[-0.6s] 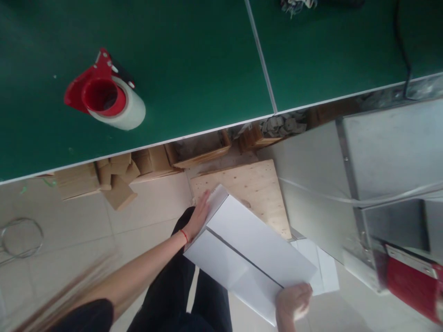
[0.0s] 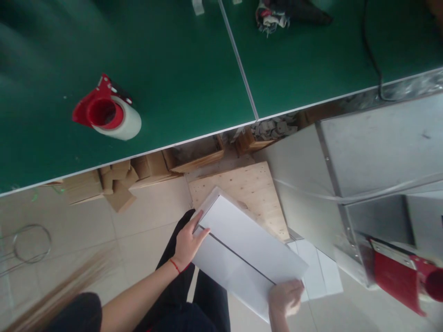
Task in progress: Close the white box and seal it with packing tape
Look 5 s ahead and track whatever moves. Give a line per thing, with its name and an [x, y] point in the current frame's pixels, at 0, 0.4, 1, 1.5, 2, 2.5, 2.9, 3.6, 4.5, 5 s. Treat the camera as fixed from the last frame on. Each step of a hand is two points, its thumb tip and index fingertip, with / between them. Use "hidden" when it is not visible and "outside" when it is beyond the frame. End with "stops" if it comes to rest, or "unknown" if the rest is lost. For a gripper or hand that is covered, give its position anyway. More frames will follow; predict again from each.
white cardboard box: [244, 253] [241, 251] [241, 252] [233, 242] [236, 246] [235, 243] [234, 241] [232, 238] stops
red tape dispenser: [410, 277] [410, 277] [410, 277] [410, 277] [393, 266] [228, 269] [221, 269] [221, 271] [218, 265] [215, 267]
left hand: [207, 228]/[202, 212] [207, 227]/[203, 209] [206, 229]/[206, 211] [206, 217]/[208, 203] [207, 221]/[207, 206] [206, 223]/[207, 207] [206, 224]/[207, 208] [202, 242]/[202, 250] [188, 213]/[187, 220] [172, 186]/[168, 195]

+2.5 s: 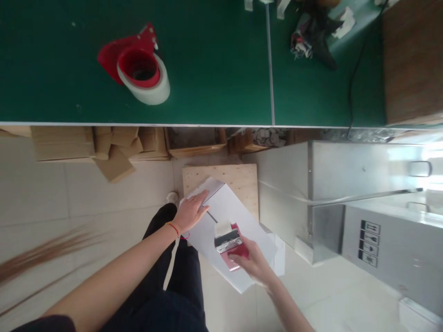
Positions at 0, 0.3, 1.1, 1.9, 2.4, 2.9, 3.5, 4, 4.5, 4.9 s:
red tape dispenser: [230, 244] [223, 244] [222, 245] [222, 240] [218, 241] [215, 237] [215, 238] [213, 235] [208, 232] [232, 248]
left hand: [208, 206]/[208, 192] [208, 206]/[208, 193] [210, 220]/[211, 227] [206, 191]/[200, 198] [179, 166]/[173, 173] [188, 173]/[187, 177] [199, 184]/[199, 185] [196, 217]/[214, 195] [198, 217]/[214, 201] [197, 217]/[214, 201]
right hand: [228, 257]/[226, 250] [218, 252]/[218, 244] [215, 249]/[216, 245] [216, 248]/[219, 245] [207, 230]/[216, 247] [203, 224]/[213, 239] [204, 225]/[213, 239] [203, 221]/[211, 236] [199, 220]/[207, 234] [220, 234]/[228, 249]

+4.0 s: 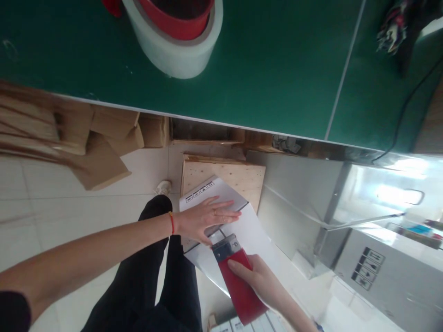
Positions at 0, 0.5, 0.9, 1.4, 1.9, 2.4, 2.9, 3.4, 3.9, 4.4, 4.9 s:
red tape dispenser: [239, 278] [238, 280] [258, 291] [254, 290] [268, 300] [293, 323] [293, 319] [283, 305] [257, 267] [257, 262] [268, 302]
left hand: [215, 249]/[242, 224] [213, 242]/[236, 224] [212, 242]/[235, 223] [221, 246]/[244, 232] [234, 270]/[244, 243] [254, 293]/[268, 268] [263, 292]/[277, 275] [265, 291]/[287, 283] [258, 287]/[265, 271] [243, 271]/[246, 255] unknown
right hand: [227, 260]/[235, 277] [228, 265]/[236, 283] [246, 274]/[252, 291] [248, 274]/[249, 286] [265, 288]/[266, 297] [289, 311]/[289, 320] [293, 313]/[290, 316] [282, 300]/[278, 300] [258, 266]/[253, 263] [256, 263]/[251, 257] [271, 293]/[263, 301]

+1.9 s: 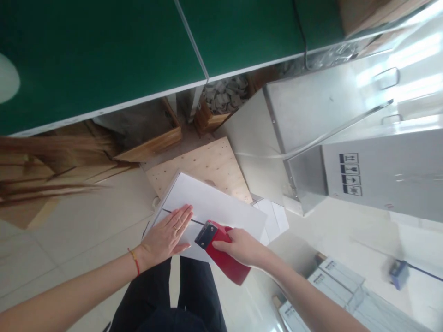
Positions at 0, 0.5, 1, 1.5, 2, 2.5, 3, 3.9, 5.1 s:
red tape dispenser: [223, 252] [283, 264] [295, 262] [295, 255] [262, 232] [261, 228] [280, 259] [240, 262] [229, 171]
left hand: [194, 241]/[195, 213] [238, 254]/[243, 227] [259, 251]/[266, 229] [261, 249]/[276, 232] [257, 249]/[260, 231] [243, 241]/[244, 226] unknown
right hand: [216, 243]/[224, 251] [274, 255]/[280, 264] [290, 256]/[292, 261] [290, 250]/[289, 252] [261, 230]/[258, 230] [257, 229]/[252, 226] [279, 249]/[276, 260] [236, 270]/[246, 265] [218, 181]/[231, 174]

